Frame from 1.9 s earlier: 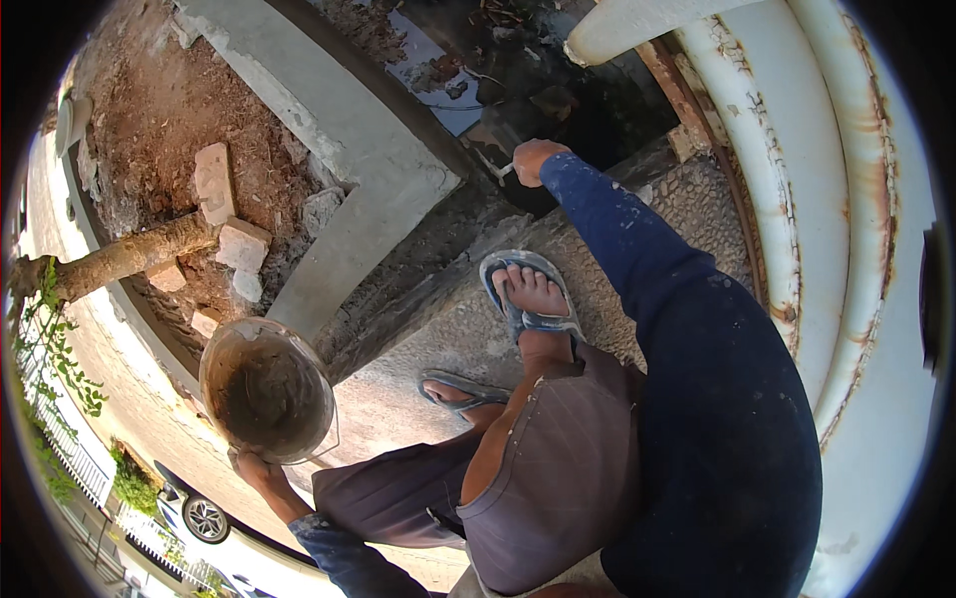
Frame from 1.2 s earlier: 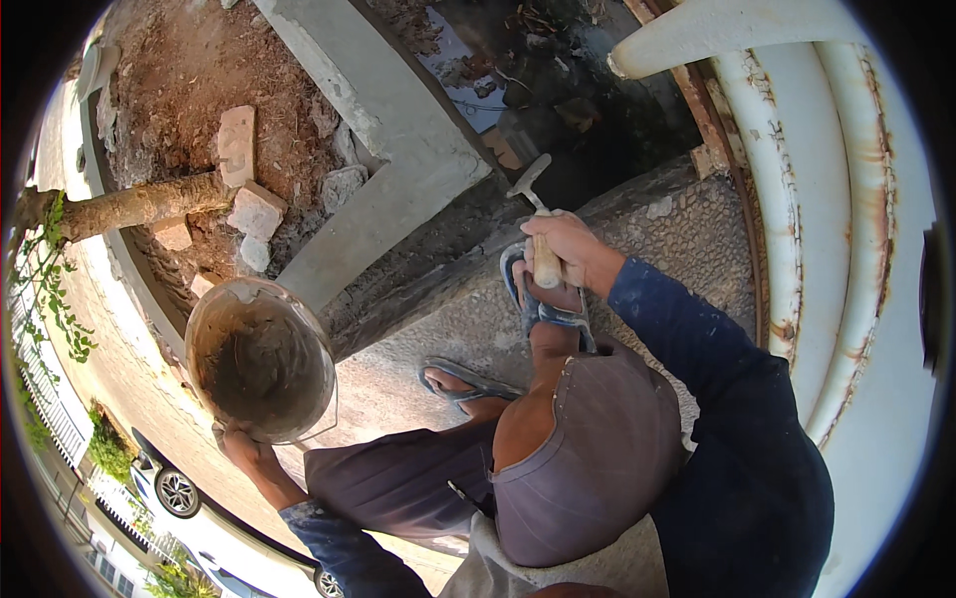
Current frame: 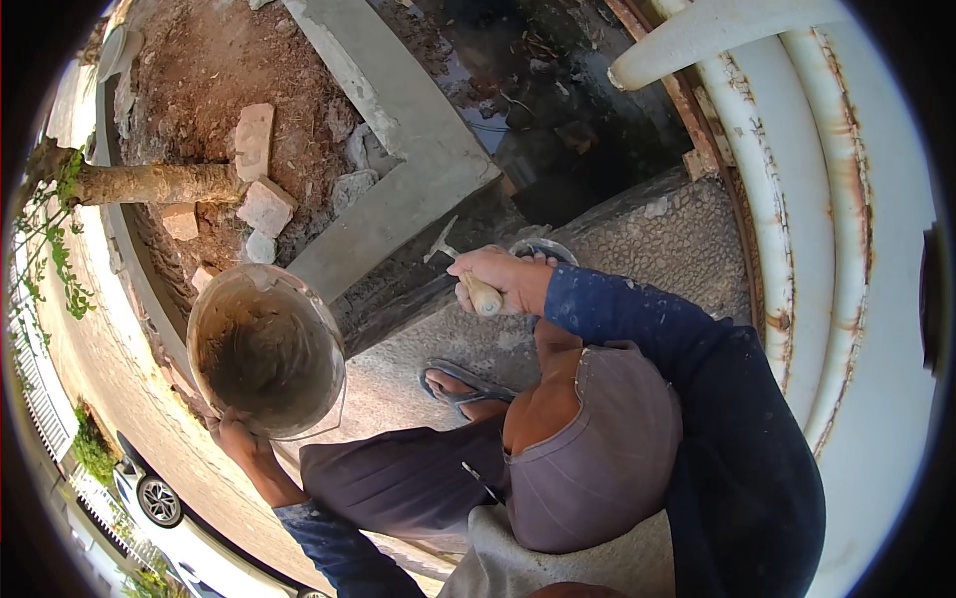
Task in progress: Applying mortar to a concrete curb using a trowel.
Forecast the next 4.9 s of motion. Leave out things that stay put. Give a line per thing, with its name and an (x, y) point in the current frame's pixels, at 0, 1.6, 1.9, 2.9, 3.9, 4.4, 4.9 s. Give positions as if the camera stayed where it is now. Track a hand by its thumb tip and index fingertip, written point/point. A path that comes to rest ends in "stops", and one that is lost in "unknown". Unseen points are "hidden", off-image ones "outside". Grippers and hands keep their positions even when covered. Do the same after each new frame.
mortar-stained bucket: (266, 351) (265, 354) (262, 358) (257, 375) (260, 352) stops
metal trowel with wooden handle: (447, 250) (464, 229) (425, 263) (428, 244) (438, 235) (405, 268) (420, 249)
left hand: (241, 409)/(217, 391) (239, 416)/(221, 402) (239, 420)/(221, 407) (240, 430)/(221, 417) (232, 407)/(218, 399) stops
right hand: (452, 265)/(457, 267) (453, 246)/(460, 244) (426, 276)/(428, 273) (425, 266)/(426, 267) (436, 253)/(437, 256) (415, 285)/(416, 290) (425, 281)/(426, 281)

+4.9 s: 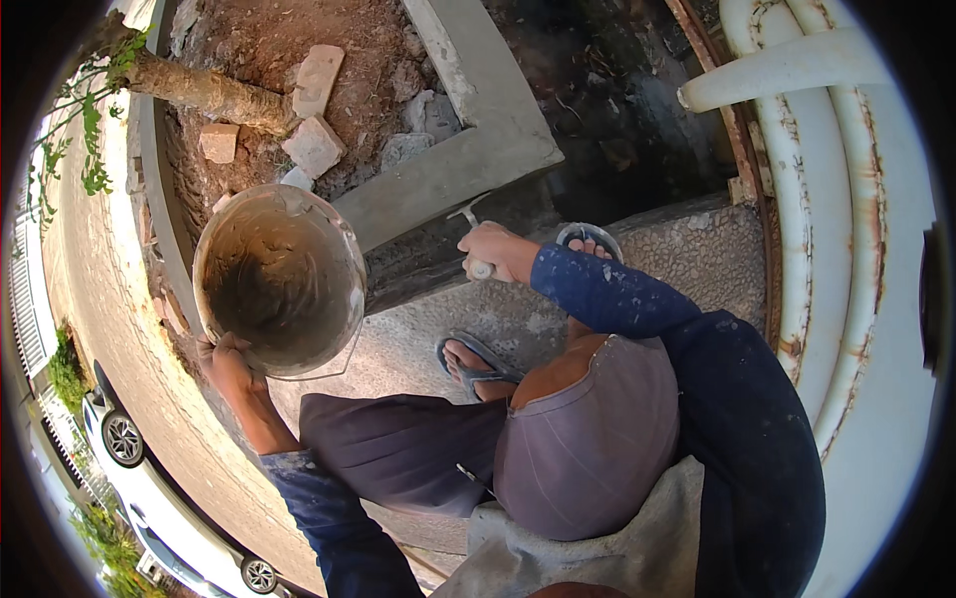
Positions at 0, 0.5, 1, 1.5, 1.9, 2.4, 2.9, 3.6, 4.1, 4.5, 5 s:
mortar-stained bucket: (279, 281) (280, 279) (283, 274) (264, 276) (259, 287) (253, 300) (258, 303) (297, 225) (426, 138) (433, 148) (303, 189)
metal trowel with wooden handle: (469, 214) (478, 209) (485, 258) (615, 194) (592, 184) (551, 125) (549, 121) (524, 116) (475, 130) (451, 196) (575, 148)
left hand: (236, 338)/(220, 332) (235, 335)/(221, 326) (240, 327)/(225, 311) (236, 326)/(237, 325) (232, 340)/(231, 333) (225, 349)/(229, 343) (230, 349)/(233, 341) (247, 274)/(235, 264) (358, 175)/(346, 151) (359, 183)/(348, 162) (257, 237)/(242, 220)
right hand: (468, 246)/(468, 247) (476, 236)/(475, 245) (523, 298)/(522, 289) (660, 249)/(646, 223) (620, 206)/(624, 199) (580, 154)/(579, 152) (582, 150)/(579, 150) (585, 151)/(577, 131) (510, 153)/(513, 139) (495, 194)/(495, 184) (631, 192)/(623, 173)

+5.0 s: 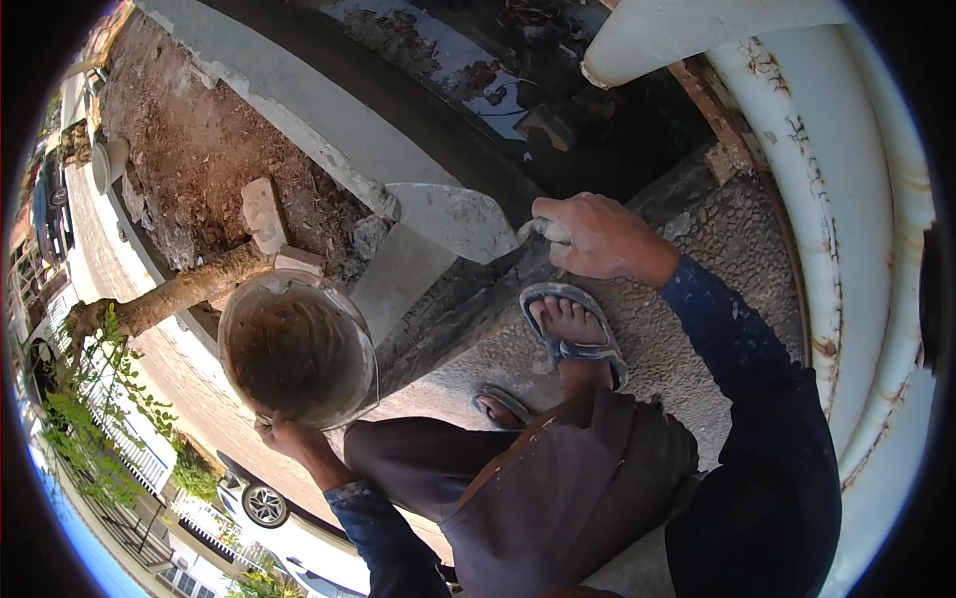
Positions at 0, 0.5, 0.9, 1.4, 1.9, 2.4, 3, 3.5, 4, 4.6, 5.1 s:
mortar-stained bucket: (296, 351) (306, 390) (305, 396) (306, 392) (305, 394) (311, 403) (311, 401) (309, 387) (299, 329) (303, 315) (313, 315)
metal trowel with wooden handle: (478, 232) (507, 195) (500, 182) (495, 182) (473, 159) (495, 166) (488, 156) (488, 157) (351, 305) (331, 312) (328, 353)
left hand: (284, 409)/(269, 399) (308, 444)/(299, 440) (322, 452)/(314, 444) (321, 449)/(317, 443) (322, 452)/(317, 444) (327, 461)/(320, 453) (314, 450)/(310, 448) (303, 437)/(298, 434) (279, 395)/(267, 391) (285, 387)/(271, 380) (290, 380)/(276, 376)
right hand: (563, 250)/(549, 224) (549, 193)/(551, 188) (544, 182)/(544, 181) (529, 184)/(530, 180) (521, 161)/(521, 159) (526, 163)/(527, 162) (531, 156)/(528, 151) (532, 155)/(531, 149) (422, 273)/(407, 259) (371, 295)/(370, 286) (376, 328)/(369, 312)

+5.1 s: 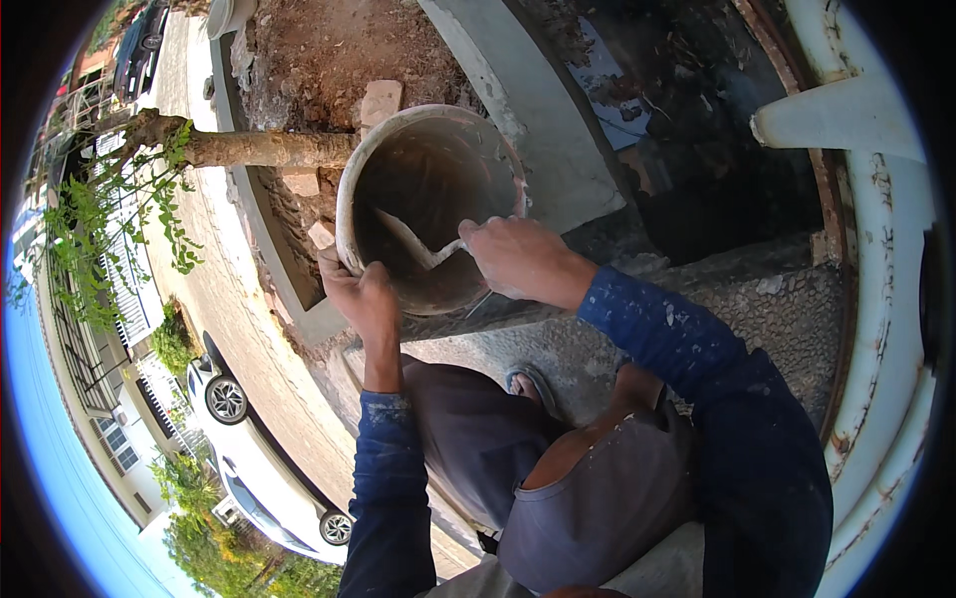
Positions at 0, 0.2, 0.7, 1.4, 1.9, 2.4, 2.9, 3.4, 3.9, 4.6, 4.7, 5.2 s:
mortar-stained bucket: (430, 209) (422, 205) (336, 287) (335, 328) (338, 324) (338, 328) (341, 324) (338, 323) (339, 326) (336, 347) (334, 342) (336, 322)
metal trowel with wooden handle: (424, 254) (438, 252) (658, 171) (639, 172) (626, 161) (628, 163) (622, 147) (618, 149) (608, 135) (610, 136) (627, 148) (645, 183)
left hand: (369, 263)/(358, 251) (362, 264)/(349, 253) (318, 335)/(311, 330) (325, 383)/(321, 378) (333, 383)/(327, 377) (333, 387)/(328, 381) (337, 381)/(332, 376) (335, 382)/(330, 377) (327, 380)/(323, 379) (325, 397)/(321, 394) (321, 391)/(320, 390) (322, 374)/(326, 371)
right hand: (487, 252)/(486, 233) (520, 267)/(509, 243) (696, 199)/(695, 192) (668, 191)/(668, 191) (661, 180)/(660, 180) (660, 179)/(658, 176) (658, 170)/(656, 166) (655, 171)/(654, 167) (648, 160)/(646, 156) (650, 164)/(647, 158) (659, 172)/(658, 167) (672, 205)/(674, 201)

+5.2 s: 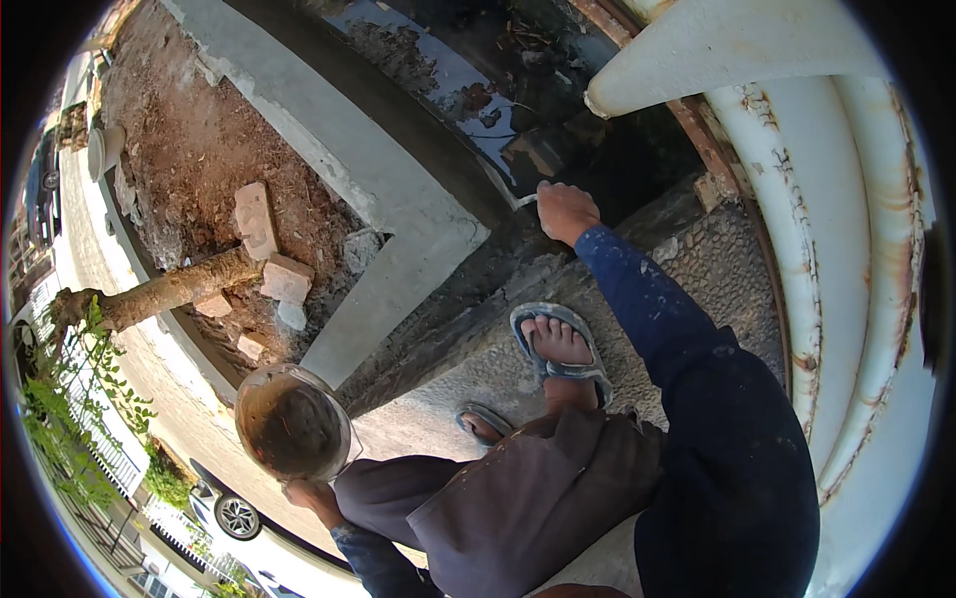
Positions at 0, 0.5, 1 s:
mortar-stained bucket: (293, 425) (293, 414) (316, 440)
metal trowel with wooden handle: (511, 199) (475, 174) (319, 445)
left hand: (300, 474)/(303, 470) (300, 464)/(294, 461) (327, 496)/(326, 491)
right hand: (545, 209)/(546, 204) (538, 214)/(538, 197) (378, 438)/(353, 427)

